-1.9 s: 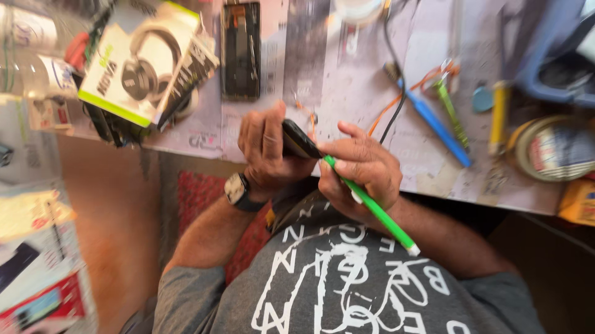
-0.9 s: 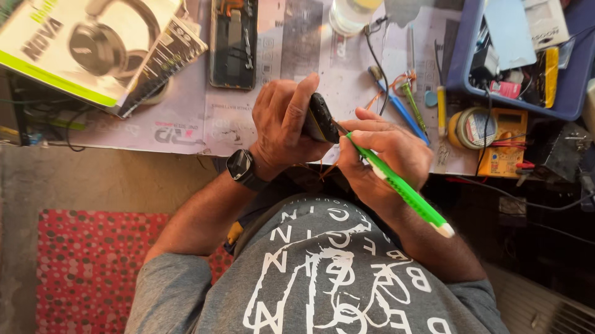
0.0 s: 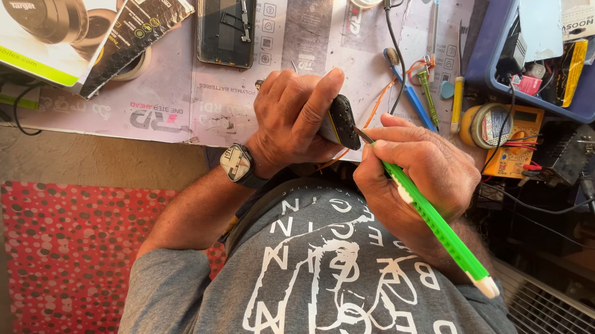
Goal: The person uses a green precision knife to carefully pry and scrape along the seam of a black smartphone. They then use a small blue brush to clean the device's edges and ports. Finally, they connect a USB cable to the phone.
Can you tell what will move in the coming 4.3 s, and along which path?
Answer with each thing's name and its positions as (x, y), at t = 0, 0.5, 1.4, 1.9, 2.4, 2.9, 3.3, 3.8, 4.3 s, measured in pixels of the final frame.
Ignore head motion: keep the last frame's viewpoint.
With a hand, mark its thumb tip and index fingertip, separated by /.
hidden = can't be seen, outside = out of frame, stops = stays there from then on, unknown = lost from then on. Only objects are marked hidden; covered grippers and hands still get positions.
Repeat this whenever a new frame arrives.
black smartphone: (342, 122) (336, 117) (335, 116) (321, 82) (283, 82) (340, 120) (326, 129) (314, 131) (319, 131)
green precision knife: (429, 213) (405, 204) (419, 206) (444, 171) (452, 142) (470, 164) (432, 171) (417, 183) (416, 186)
left hand: (365, 123)/(337, 67) (351, 114)/(327, 61) (359, 116)/(325, 62) (329, 100)/(288, 34) (289, 86)/(294, 55) (340, 123)/(345, 68) (333, 120)/(324, 85) (322, 125)/(307, 92) (329, 131)/(312, 93)
right hand: (362, 141)/(383, 149) (358, 143)/(382, 148) (365, 144)/(391, 150) (387, 126)/(410, 124) (394, 115)/(415, 114) (403, 140)/(425, 134) (368, 147)/(392, 136) (352, 158)/(382, 145) (352, 159)/(381, 145)

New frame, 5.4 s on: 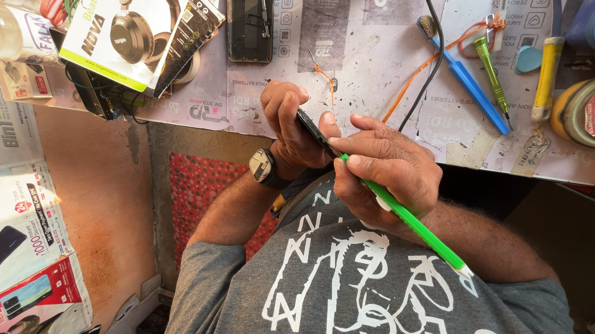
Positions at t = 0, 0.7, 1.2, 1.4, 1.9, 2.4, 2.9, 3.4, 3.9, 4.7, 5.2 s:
black smartphone: (312, 130) (323, 127) (324, 129) (324, 130) (320, 130) (312, 130) (312, 127) (312, 127) (315, 129) (320, 128) (321, 128)
green precision knife: (403, 212) (425, 207) (424, 210) (426, 210) (431, 195) (419, 197) (418, 195) (415, 194) (412, 203) (416, 208) (418, 205)
left hand: (325, 119)/(295, 95) (328, 114)/(303, 92) (326, 112)/(306, 94) (327, 115)/(307, 94) (325, 115)/(301, 92) (326, 112)/(290, 94) (328, 113)/(291, 95) (328, 114)/(291, 95) (326, 113)/(295, 95) (327, 114)/(304, 95) (326, 113)/(303, 94)
right hand: (336, 157)/(359, 159) (343, 147)/(366, 152) (343, 148)/(360, 153) (345, 151)/(364, 154) (346, 145)/(370, 146) (347, 157)/(373, 151) (344, 157)/(369, 147) (342, 153)/(368, 150) (342, 153)/(365, 152) (337, 148)/(359, 152) (342, 148)/(363, 151)

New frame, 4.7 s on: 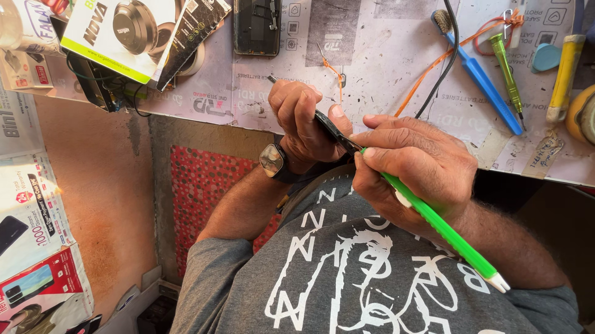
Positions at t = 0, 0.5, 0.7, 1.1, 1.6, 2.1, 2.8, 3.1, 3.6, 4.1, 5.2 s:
black smartphone: (328, 127) (329, 127) (330, 128) (332, 130) (331, 127) (327, 124) (328, 122) (331, 126) (336, 128) (340, 128) (331, 127)
green precision knife: (431, 217) (433, 214) (433, 216) (436, 218) (438, 213) (422, 205) (426, 206) (433, 215) (446, 222) (457, 204) (514, 201)
left hand: (335, 112)/(312, 92) (334, 111)/(311, 91) (333, 110)/(312, 92) (335, 112)/(316, 93) (336, 111)/(316, 89) (338, 110)/(313, 88) (340, 109)/(314, 86) (340, 113)/(317, 90) (339, 111)/(321, 90) (342, 113)/(326, 90) (337, 110)/(317, 84)
right hand: (347, 150)/(371, 155) (352, 150)/(375, 154) (352, 150)/(375, 154) (353, 153)/(377, 155) (356, 149)/(379, 152) (354, 152)/(381, 154) (358, 150)/(385, 151) (359, 148)/(385, 155) (363, 153)/(387, 158) (367, 150)/(388, 153) (414, 144)/(439, 136)

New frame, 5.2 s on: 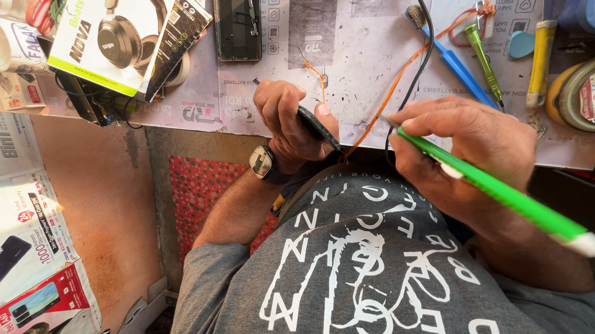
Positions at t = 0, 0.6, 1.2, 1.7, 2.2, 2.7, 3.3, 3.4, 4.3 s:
black smartphone: (316, 126) (297, 151) (291, 135) (298, 105) (273, 93) (306, 97) (311, 100) (313, 96) (320, 103)
green precision knife: (488, 184) (453, 46) (437, 26) stops
small blue brush: (454, 63) (454, 63) (454, 63) (454, 63) (456, 44) (552, 56) (359, 126) (362, 120) (388, 125)
left hand: (322, 110)/(298, 85) (309, 127)/(273, 114) (301, 120)/(273, 96) (301, 96)/(294, 45) (284, 96)/(265, 29) (312, 97)/(306, 41) (316, 101)/(315, 42) (318, 103)/(320, 40) (325, 102)/(331, 47)
right hand: (392, 136)/(412, 126) (488, 48)/(478, 23) (471, 77)/(485, 64) (499, 61)/(509, 51) (463, 73)/(473, 64) (571, 75)/(552, 35) (397, 127)/(373, 114) (395, 123)/(373, 109) (396, 137)/(403, 113)

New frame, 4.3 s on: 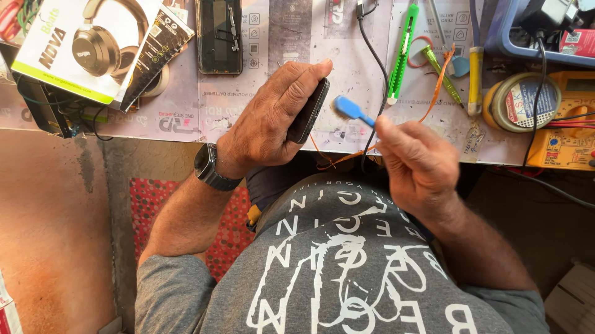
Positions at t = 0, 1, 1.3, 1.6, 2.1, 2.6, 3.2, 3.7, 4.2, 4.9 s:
small blue brush: (372, 122) (361, 133) (358, 137) (359, 136) (362, 132) (368, 127) (357, 121) (358, 134) (371, 132) (394, 113)
left hand: (312, 113)/(322, 62) (319, 114)/(326, 60) (322, 115)/(325, 66) (320, 120)/(332, 64) (319, 116)/(329, 67) (320, 118)/(337, 65) (322, 121)/(332, 71) (322, 122)/(337, 63) (321, 116)/(335, 65) (307, 114)/(328, 66)
right hand: (375, 143)/(380, 120) (371, 143)/(369, 126) (369, 144)/(364, 126) (370, 144)/(366, 127) (374, 143)/(368, 129) (374, 139)/(373, 122) (359, 136)/(356, 122) (365, 135)/(363, 120) (374, 143)/(371, 127) (391, 125)/(392, 103)

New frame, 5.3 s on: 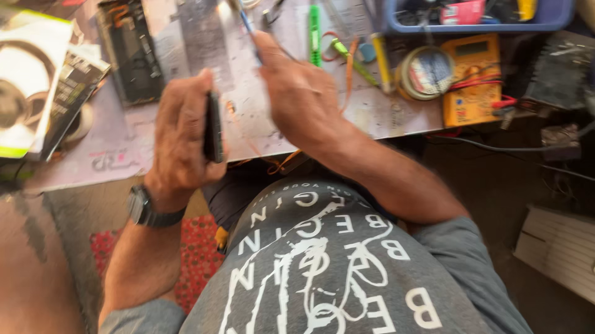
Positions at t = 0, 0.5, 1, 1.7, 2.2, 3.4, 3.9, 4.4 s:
black smartphone: (213, 127) (213, 132) (218, 137) (233, 138) (238, 145) hidden (141, 163) (125, 171)
small blue brush: (251, 32) (220, 53) (220, 53) (220, 53) (220, 53) hidden hidden hidden
metal tweezers with orange cord: (333, 24) (333, 24) (337, 15) (304, 53) (297, 114) hidden hidden hidden
left hand: (220, 129)/(205, 75) (213, 135)/(208, 82) (217, 137)/(215, 86) (231, 142)/(231, 90) (243, 149)/(239, 98) unknown
right hand: (265, 69)/(259, 39) (407, 29)/(410, 3) (352, 39)/(355, 29) (332, 91)/(326, 73) (304, 133)/(313, 113) (281, 202)/(272, 189) (253, 157)/(256, 152) (200, 220)/(180, 210)

